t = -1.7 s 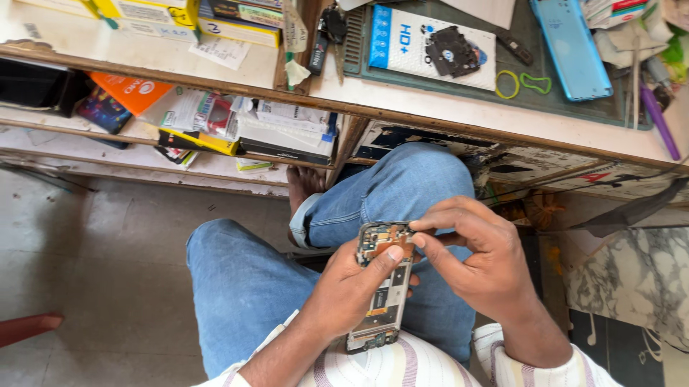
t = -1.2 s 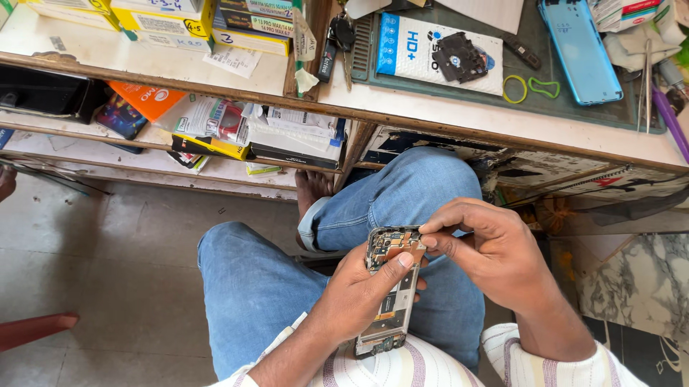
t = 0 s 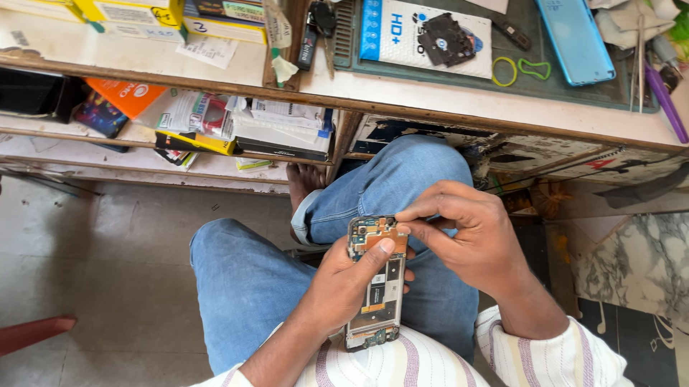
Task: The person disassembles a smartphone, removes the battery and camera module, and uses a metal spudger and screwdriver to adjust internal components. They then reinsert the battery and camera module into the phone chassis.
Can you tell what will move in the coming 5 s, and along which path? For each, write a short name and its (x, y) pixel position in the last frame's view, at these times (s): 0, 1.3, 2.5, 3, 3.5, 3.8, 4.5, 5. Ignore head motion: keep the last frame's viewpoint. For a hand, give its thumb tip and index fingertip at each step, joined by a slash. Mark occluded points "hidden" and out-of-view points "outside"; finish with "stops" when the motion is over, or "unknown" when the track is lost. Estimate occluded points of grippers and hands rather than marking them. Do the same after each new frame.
right hand: (409, 227)/(403, 214) (416, 227)/(404, 215) (412, 262)/(398, 214) (409, 243)/(404, 220) (407, 242)/(406, 221) (404, 238)/(396, 208) (377, 232)/(365, 227) (390, 223)/(368, 203)

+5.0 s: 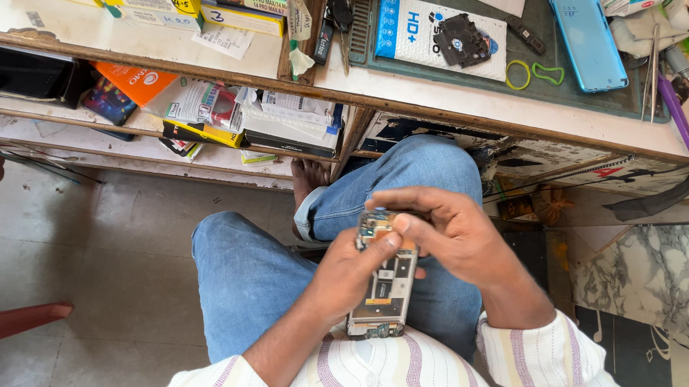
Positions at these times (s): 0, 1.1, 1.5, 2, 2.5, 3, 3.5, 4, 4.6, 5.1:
opened smartphone chassis: (383, 275) (374, 264) (376, 264) (378, 265) (379, 263) (376, 262) (375, 260) (376, 260) (375, 261) (363, 246)
left hand: (395, 234)/(412, 243) (370, 220)/(395, 221) (376, 227)/(400, 229) (380, 230)/(400, 236) (383, 229)/(400, 235) (381, 228)/(395, 236) (376, 227)/(398, 227) (378, 227)/(396, 229) (376, 227)/(396, 231) (352, 214)/(376, 198)
right hand: (400, 223)/(379, 202) (384, 252)/(397, 192) (388, 250)/(399, 196) (388, 246)/(400, 198) (388, 244)/(402, 197) (386, 244)/(398, 197) (387, 246)/(397, 195) (387, 245)/(397, 197) (383, 246)/(398, 196) (386, 243)/(392, 201)

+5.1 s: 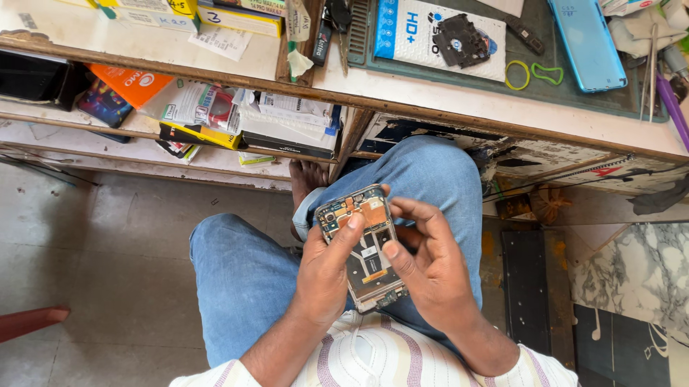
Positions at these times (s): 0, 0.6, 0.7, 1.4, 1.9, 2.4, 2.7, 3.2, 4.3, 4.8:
opened smartphone chassis: (365, 249) (390, 270) (397, 277) (401, 279) (404, 284) (407, 284) stops
left hand: (354, 217)/(378, 201) (380, 241)/(388, 226) (384, 250)/(388, 234) (376, 235)/(382, 230) (377, 234)/(382, 235) (379, 235)/(384, 235) (379, 233)/(387, 235) (380, 234)/(387, 237) (410, 254)/(412, 251) (405, 253)/(405, 246)
right hand: (388, 247)/(394, 204) (400, 246)/(396, 239) (400, 256)/(396, 248) (408, 256)/(395, 234) (409, 255)/(397, 241) (413, 256)/(398, 242) (416, 257)/(399, 244) (411, 257)/(397, 243) (415, 281)/(410, 259) (415, 278)/(408, 253)

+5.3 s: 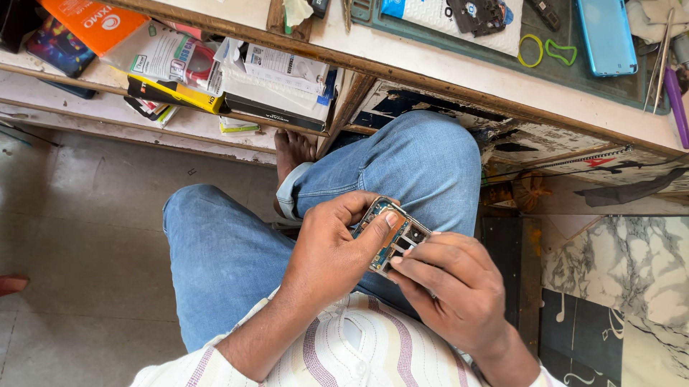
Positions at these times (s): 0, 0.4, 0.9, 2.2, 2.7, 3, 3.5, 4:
opened smartphone chassis: (409, 247) (408, 250) (409, 255) (428, 250) (440, 217) (443, 220) (445, 221) (454, 225)
left hand: (392, 216)/(394, 213) (397, 219)/(396, 216) (393, 222)/(392, 219) (399, 254)/(400, 250) (411, 241)/(411, 231) (418, 246)/(419, 235) (422, 251)/(422, 240) (430, 263)/(431, 241)
right hand: (391, 275)/(397, 261) (389, 276)/(392, 260) (437, 262)/(452, 236) (446, 245)/(459, 224) (427, 243)/(430, 232) (429, 246)/(432, 237) (431, 250)/(434, 241) (445, 255)/(449, 250)

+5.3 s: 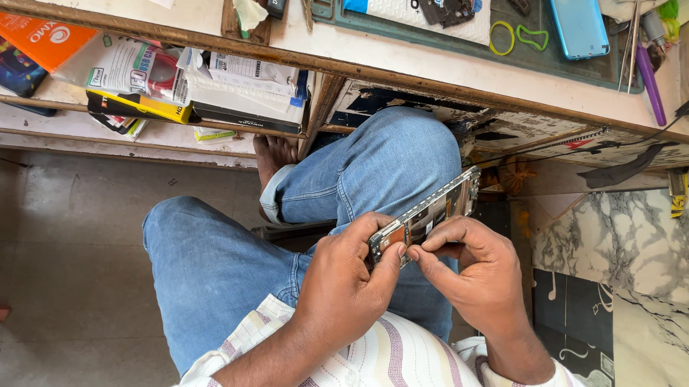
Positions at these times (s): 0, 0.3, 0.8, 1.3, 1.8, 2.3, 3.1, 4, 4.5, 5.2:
opened smartphone chassis: (425, 217) (426, 218) (424, 217) (424, 217) (425, 218) (432, 221) (416, 224) (401, 254) (398, 261) (392, 268)
left hand: (398, 248)/(397, 237) (399, 248)/(398, 238) (396, 245)/(395, 236) (398, 245)/(397, 237) (400, 247)/(398, 238) (404, 260)/(405, 242) (388, 236)/(390, 230) (368, 252)/(377, 235) (379, 259)/(376, 247) (377, 271)/(369, 251)
right hand: (418, 254)/(424, 247) (417, 257)/(422, 243) (413, 258)/(415, 237) (415, 260)/(415, 244) (416, 259)/(416, 246) (423, 258)/(424, 250) (437, 235)/(447, 221) (407, 266)/(400, 232) (402, 267)/(404, 250) (386, 272)/(402, 265)

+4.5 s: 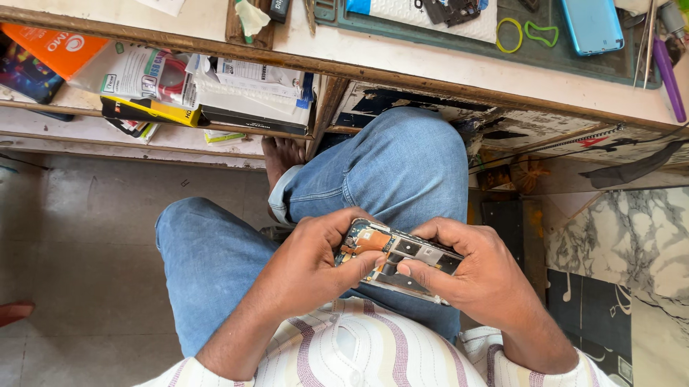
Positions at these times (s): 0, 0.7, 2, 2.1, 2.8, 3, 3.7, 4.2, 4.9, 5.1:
opened smartphone chassis: (402, 262) (395, 270) (379, 258) stops
left hand: (381, 261)/(379, 249) (379, 273)/(371, 253) (366, 250)/(362, 242) (366, 250)/(364, 242) (364, 248)/(362, 242) (363, 249)/(360, 243) stops
right hand: (406, 269)/(408, 252) (389, 274)/(406, 266) (388, 319)/(378, 273) (388, 321)/(375, 273) (388, 330)/(370, 268) (385, 330)/(368, 267) (382, 330)/(362, 268) (380, 326)/(362, 268) stops

